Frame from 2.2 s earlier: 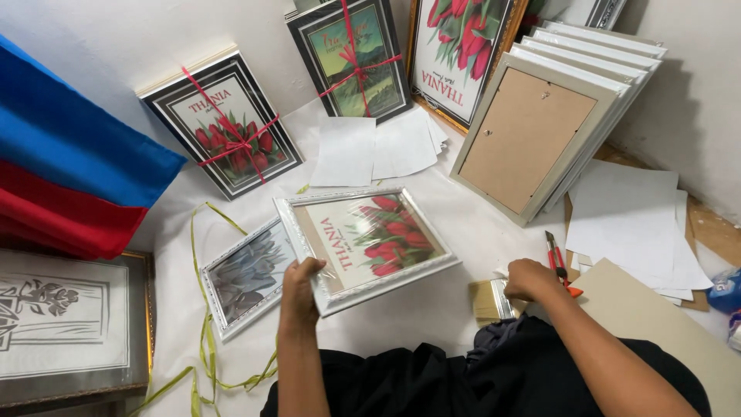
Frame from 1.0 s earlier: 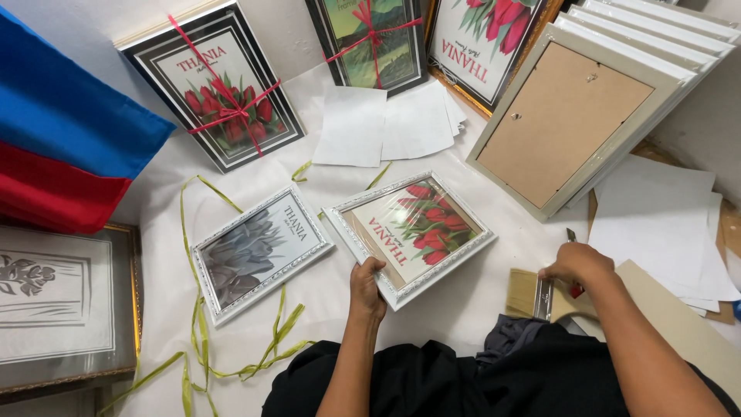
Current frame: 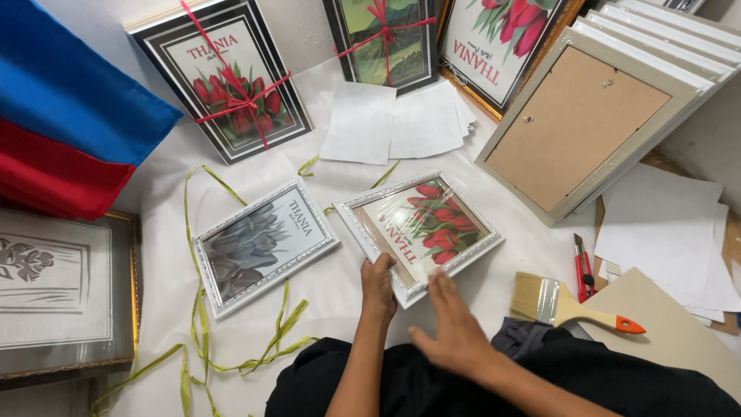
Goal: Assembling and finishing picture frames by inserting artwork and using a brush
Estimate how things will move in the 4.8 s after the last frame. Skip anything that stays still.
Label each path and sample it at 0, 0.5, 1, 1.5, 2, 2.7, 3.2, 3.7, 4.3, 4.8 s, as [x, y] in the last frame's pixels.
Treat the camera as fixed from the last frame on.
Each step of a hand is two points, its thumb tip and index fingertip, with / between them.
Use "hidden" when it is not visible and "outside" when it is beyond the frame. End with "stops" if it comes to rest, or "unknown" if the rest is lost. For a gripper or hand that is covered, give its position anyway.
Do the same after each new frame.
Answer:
white frame with red tulip print: [419, 234] [420, 236] [420, 236] [428, 244] [441, 249] stops
small white wiping cloth: [473, 240] [457, 243] [431, 281] [490, 242] [444, 261] [426, 265] [413, 268] [474, 242] [470, 216] [467, 199]
left hand: [390, 261]/[390, 254] [388, 263]/[390, 253] [390, 264]/[392, 255] [399, 268]/[392, 257] [409, 275]/[404, 262] [403, 272]/[411, 260] [395, 246]/[394, 241] [396, 245]/[396, 240] [387, 239]/[399, 235] [390, 239]/[401, 237]
right hand: [413, 330]/[434, 275] [445, 272]/[467, 248] [409, 331]/[429, 281] [475, 249]/[495, 248] [432, 274]/[441, 255] [430, 287]/[433, 253] [415, 300]/[410, 269] [462, 251]/[478, 242] [374, 218]/[380, 194] [464, 195]/[479, 196]

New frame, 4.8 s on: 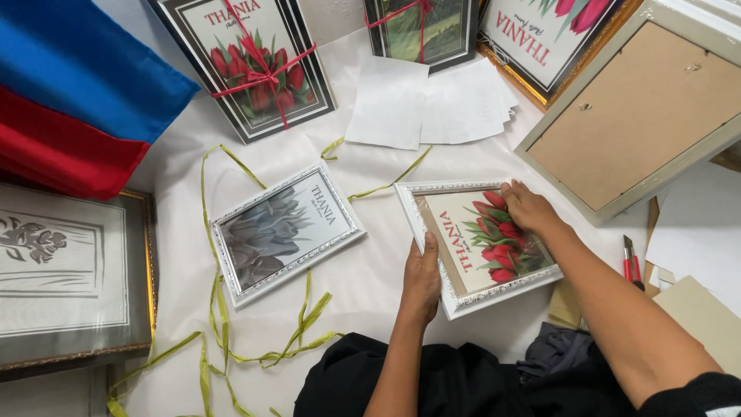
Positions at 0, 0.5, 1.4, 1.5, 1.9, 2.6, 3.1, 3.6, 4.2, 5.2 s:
white frame with red tulip print: [478, 242] [477, 244] [486, 245] [486, 246] [479, 245] [510, 252] [483, 242] [525, 282] [565, 350] [483, 254]
small white wiping cloth: [506, 189] [536, 263] [468, 280] [459, 282] [528, 247] [594, 235] [594, 310] [586, 332] stops
left hand: [428, 233]/[435, 229] [421, 234]/[431, 234] [441, 246]/[438, 237] [438, 246]/[437, 238] [439, 251]/[424, 237] [453, 280]/[442, 248] [431, 272]/[415, 245] [433, 304]/[426, 254] [433, 305]/[449, 266] [407, 233]/[421, 260]
right hand: [501, 185]/[514, 185] [519, 262]/[537, 261] [456, 327]/[451, 278] [458, 326]/[448, 282] [510, 254]/[523, 243] [591, 253]/[586, 223] [594, 321]/[587, 311] [599, 258]/[602, 196] [604, 294]/[597, 288] [573, 251]/[557, 245]

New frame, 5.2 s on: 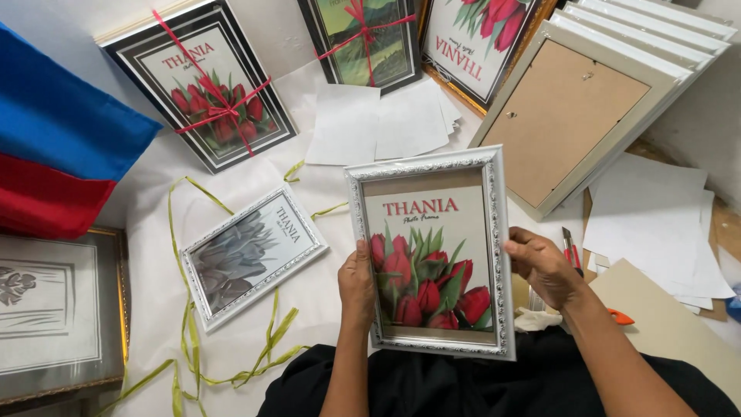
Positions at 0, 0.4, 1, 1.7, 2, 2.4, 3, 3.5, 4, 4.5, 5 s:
white frame with red tulip print: [431, 255] [442, 265] [431, 255] [434, 255] [433, 254] [458, 236] [572, 127] [576, 128] [571, 131] [557, 132] [557, 132]
left hand: [359, 241]/[375, 265] [369, 243]/[383, 269] [369, 245]/[383, 272] [373, 245]/[382, 272] [371, 243]/[382, 269] [381, 244]/[375, 245] [430, 289]/[393, 257] [430, 290]/[395, 260] [432, 292]/[397, 263] [430, 290]/[397, 264] [432, 301]/[403, 270]
right hand: [510, 244]/[498, 240] [506, 265]/[498, 256] [492, 250]/[492, 252] [489, 250]/[491, 261] [505, 240]/[497, 242] [530, 232]/[523, 231] [633, 155]/[618, 151] [621, 160]/[608, 157] [618, 158]/[605, 154] [625, 159]/[624, 156] [462, 265]/[462, 241]

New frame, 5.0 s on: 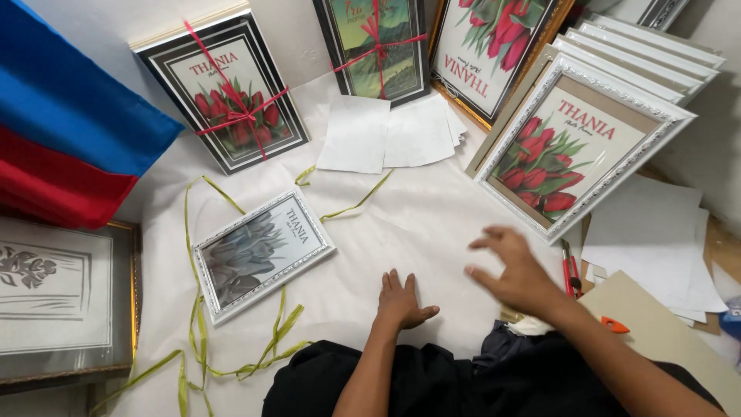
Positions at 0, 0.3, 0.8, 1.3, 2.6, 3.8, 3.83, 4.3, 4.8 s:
white frame with gray tulip print: [263, 253] [263, 253] [263, 253] [263, 253] [252, 248] [237, 240] [237, 239] [328, 234] [418, 257]
left hand: [438, 308]/[409, 277] [442, 323]/[412, 281] [441, 326]/[412, 279] [433, 312]/[407, 273] [246, 277]/[257, 287] [230, 267]/[233, 264] [230, 267]/[234, 263] [296, 247]/[289, 244] [365, 266]/[363, 257]
right hand: [469, 272]/[470, 250] [458, 339]/[460, 304] [462, 314]/[475, 281] [451, 324]/[463, 282] [449, 328]/[459, 284] [458, 330]/[462, 281] [458, 329]/[463, 281] [458, 297]/[475, 251] [479, 273]/[480, 261]

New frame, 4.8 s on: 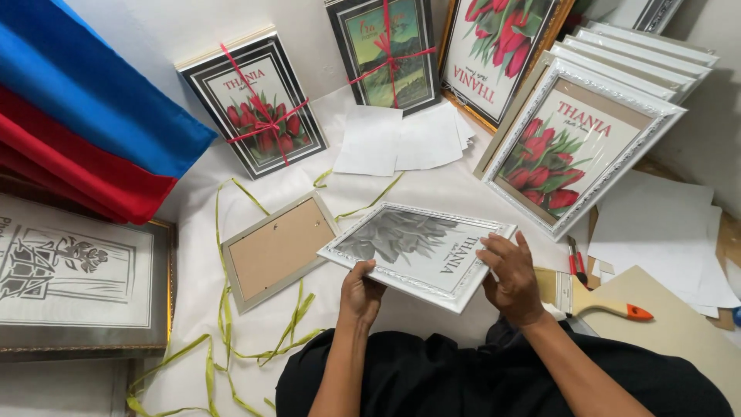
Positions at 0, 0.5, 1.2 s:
white frame with gray tulip print: [417, 250] [451, 242] [455, 225]
left hand: [372, 263]/[371, 256] [357, 249]/[388, 243] [385, 253]/[378, 259]
right hand: [474, 264]/[475, 253] [491, 256]/[493, 251] [518, 231]/[524, 228]

